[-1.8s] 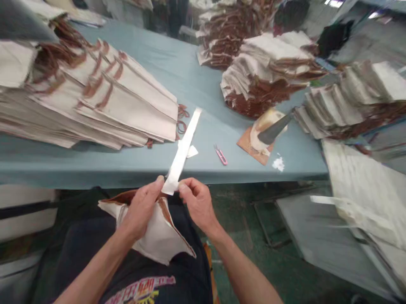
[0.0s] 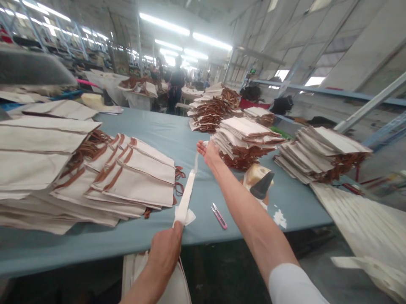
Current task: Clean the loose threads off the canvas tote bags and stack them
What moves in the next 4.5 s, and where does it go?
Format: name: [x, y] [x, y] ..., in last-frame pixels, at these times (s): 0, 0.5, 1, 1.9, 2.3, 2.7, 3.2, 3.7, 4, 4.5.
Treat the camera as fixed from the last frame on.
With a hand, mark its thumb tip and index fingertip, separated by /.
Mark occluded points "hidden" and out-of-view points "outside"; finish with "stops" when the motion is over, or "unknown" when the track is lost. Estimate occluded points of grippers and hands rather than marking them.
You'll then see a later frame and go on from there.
cream canvas tote bag with brown trim: [166, 285] [161, 301] outside hidden hidden hidden hidden hidden hidden hidden
white fabric tape strip: [195, 165] [186, 160] outside hidden hidden hidden outside outside outside hidden
glossy cream backing paper strip: [186, 198] [183, 209] [167, 237] stops
left hand: [183, 240]/[178, 231] [171, 236]/[172, 243] outside/[164, 257] unknown
right hand: [203, 134]/[202, 137] [195, 143]/[189, 149] outside unknown

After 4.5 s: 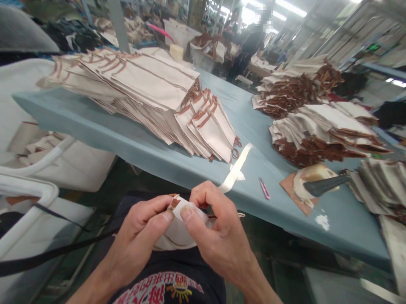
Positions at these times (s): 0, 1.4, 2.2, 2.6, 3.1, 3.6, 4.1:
cream canvas tote bag with brown trim: [174, 236] [170, 238] [164, 244] [161, 249] [154, 248] [144, 277] [154, 289]
white fabric tape strip: [184, 209] [182, 215] [172, 233] [173, 244] [162, 240] [161, 299] [141, 285]
left hand: [177, 211]/[184, 222] [173, 213]/[173, 230] [163, 222]/[163, 241] [161, 228]/[160, 245] [155, 220]/[152, 238] [154, 235]/[150, 258] [135, 235]/[145, 242]
right hand: [188, 206]/[195, 219] [178, 213]/[185, 223] [171, 215]/[180, 226] [167, 220]/[175, 228] [164, 214]/[162, 212] [154, 242]/[150, 219] [145, 249]/[169, 243]

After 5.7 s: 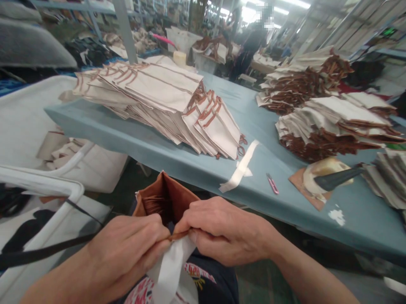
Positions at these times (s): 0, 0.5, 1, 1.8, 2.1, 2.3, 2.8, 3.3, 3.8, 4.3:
cream canvas tote bag with brown trim: [174, 249] [167, 244] [182, 250] [181, 248] [179, 249] [178, 250] [175, 242] [181, 240] [182, 243] [176, 248]
white fabric tape strip: [171, 269] [182, 266] [208, 254] [205, 251] [203, 252] [204, 254] [198, 251] [204, 247] [206, 250] [200, 254]
left hand: [165, 240]/[166, 252] [155, 213]/[154, 236] [177, 220]/[169, 235] [181, 218]/[174, 229] [176, 218]/[167, 228] [174, 217]/[162, 228] [162, 212]/[158, 228] [169, 209]/[160, 227] [172, 212]/[162, 230] [159, 215]/[155, 226]
right hand: [188, 233]/[183, 250] [183, 233]/[205, 245] [206, 196]/[204, 205] [199, 193]/[196, 202] [199, 194]/[195, 201] [198, 197]/[191, 204] [174, 210]/[171, 213] [175, 207]/[172, 212] [179, 201]/[181, 213] [171, 206]/[175, 215]

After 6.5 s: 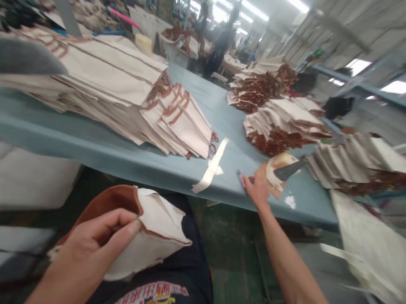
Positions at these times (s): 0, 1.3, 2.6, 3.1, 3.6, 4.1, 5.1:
cream canvas tote bag with brown trim: [140, 235] [114, 255] hidden [120, 243] [95, 275] [79, 271] outside
white fabric tape strip: [162, 205] [143, 211] hidden hidden hidden [123, 231] [129, 296]
pink thread snips: [242, 179] [148, 252] [241, 176] [240, 183] stops
left hand: [140, 220]/[133, 245] [104, 236]/[99, 253] unknown
right hand: [243, 175]/[247, 177] [139, 250]/[142, 265] [240, 170]/[244, 171] [127, 241]/[130, 220] [117, 254]/[85, 248] [97, 275]/[72, 230] [85, 263]/[98, 269]

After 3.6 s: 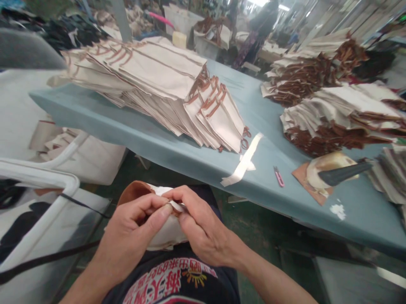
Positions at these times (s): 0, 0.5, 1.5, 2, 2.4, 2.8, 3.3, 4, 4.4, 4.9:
cream canvas tote bag with brown trim: [166, 228] [164, 220] [168, 253] [181, 248] [186, 243] [180, 260] [172, 261] [156, 261] [141, 270] [153, 257]
white fabric tape strip: hidden [190, 199] [199, 246] [204, 276] [211, 279] [216, 291] hidden hidden hidden hidden
left hand: [172, 209]/[171, 218] [164, 211]/[163, 221] [145, 216]/[154, 226] unknown
right hand: [180, 217]/[158, 207] [178, 225]/[163, 188] [162, 217]/[173, 223] [169, 238]/[177, 231] [172, 228]/[175, 227] [183, 235]/[182, 241] [176, 235]/[182, 237] [151, 230]/[175, 235] [184, 208]/[213, 224] [181, 196]/[189, 204]

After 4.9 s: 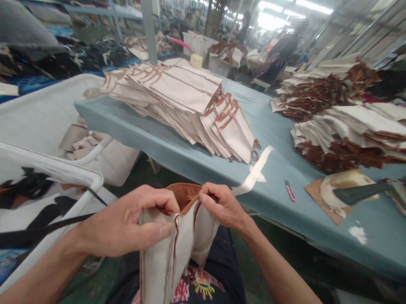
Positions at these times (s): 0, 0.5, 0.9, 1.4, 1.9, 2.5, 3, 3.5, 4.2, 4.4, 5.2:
cream canvas tote bag with brown trim: [176, 247] [178, 242] [176, 247] [171, 253] [167, 256] [182, 249] [178, 235] [189, 241] [182, 253] [180, 255] [184, 255]
left hand: [175, 225]/[165, 229] [174, 214]/[167, 222] [174, 211]/[174, 224] [172, 211]/[163, 227] [164, 209]/[170, 218] [177, 201]/[175, 214] [163, 203]/[165, 215] unknown
right hand: [199, 197]/[205, 206] [200, 200]/[195, 201] [185, 214]/[191, 216] [179, 215]/[186, 219] [178, 213]/[177, 219] [186, 209]/[191, 211] [186, 204]/[188, 207] [192, 213]/[194, 215] [198, 219]/[194, 224] [191, 212]/[191, 223] [180, 220]/[201, 221]

